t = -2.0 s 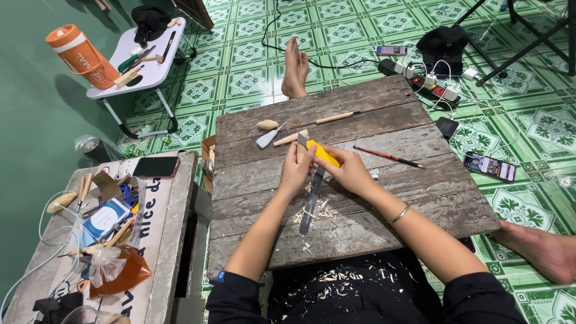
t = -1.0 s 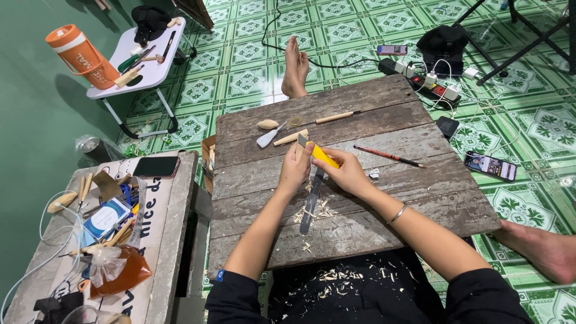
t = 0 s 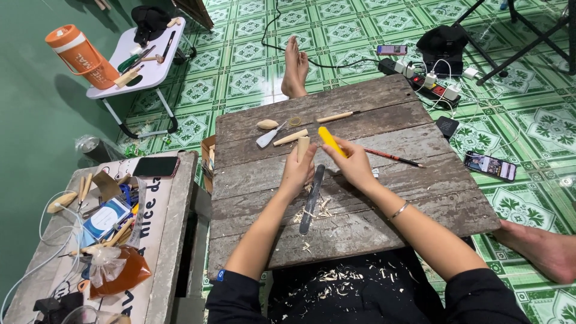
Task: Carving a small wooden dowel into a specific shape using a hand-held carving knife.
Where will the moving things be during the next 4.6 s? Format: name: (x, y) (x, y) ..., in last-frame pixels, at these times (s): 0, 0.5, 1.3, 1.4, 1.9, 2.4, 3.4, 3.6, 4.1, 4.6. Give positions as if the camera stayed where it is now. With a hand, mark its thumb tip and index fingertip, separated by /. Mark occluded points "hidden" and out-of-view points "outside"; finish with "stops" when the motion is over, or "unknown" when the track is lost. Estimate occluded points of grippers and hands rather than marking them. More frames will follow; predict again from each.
yellow utility knife: (330, 141) (327, 152) (328, 153) (328, 153) (326, 147) (329, 152) (327, 149) (327, 147) (336, 142) (329, 155)
left hand: (314, 144)/(312, 153) (319, 149)/(313, 156) (320, 151)/(311, 155) (320, 151)/(311, 155) (316, 145)/(313, 157) (320, 150)/(314, 155) (320, 148)/(316, 158) (322, 146)/(316, 157) (316, 149)/(312, 144) (306, 148)/(313, 136)
right hand: (324, 148)/(327, 136) (327, 160)/(325, 145) (330, 161)/(328, 146) (329, 160)/(328, 146) (325, 157)/(323, 142) (330, 160)/(329, 146) (325, 158)/(325, 143) (327, 155)/(328, 141) (333, 147)/(338, 136) (333, 147)/(341, 158)

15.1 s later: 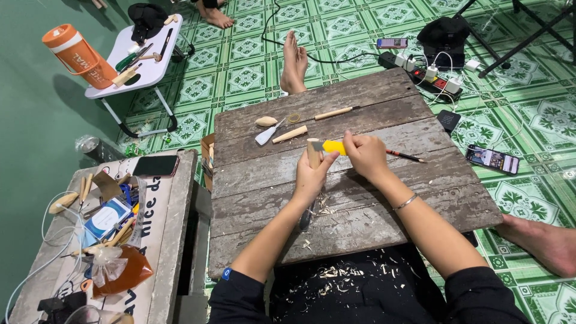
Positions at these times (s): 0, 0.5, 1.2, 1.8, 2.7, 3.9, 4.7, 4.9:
yellow utility knife: (336, 147) (336, 143) (351, 122) (351, 128) (349, 120) (332, 154) (329, 151) (331, 145)
thick wooden dowel: (313, 155) (315, 157) (311, 141) (328, 149) (326, 151) (313, 146) stops
left hand: (339, 152)/(323, 162) (338, 150)/(325, 166) (311, 142)/(305, 132) (303, 141)/(306, 134) (319, 147)/(330, 143) (333, 158)/(322, 139) (330, 152)/(319, 142) (332, 149)/(322, 143)
right hand: (346, 133)/(354, 157) (348, 129)/(354, 155) (341, 131)/(345, 134) (341, 130)/(340, 137) (342, 126)/(338, 127) (340, 139)/(347, 153) stops

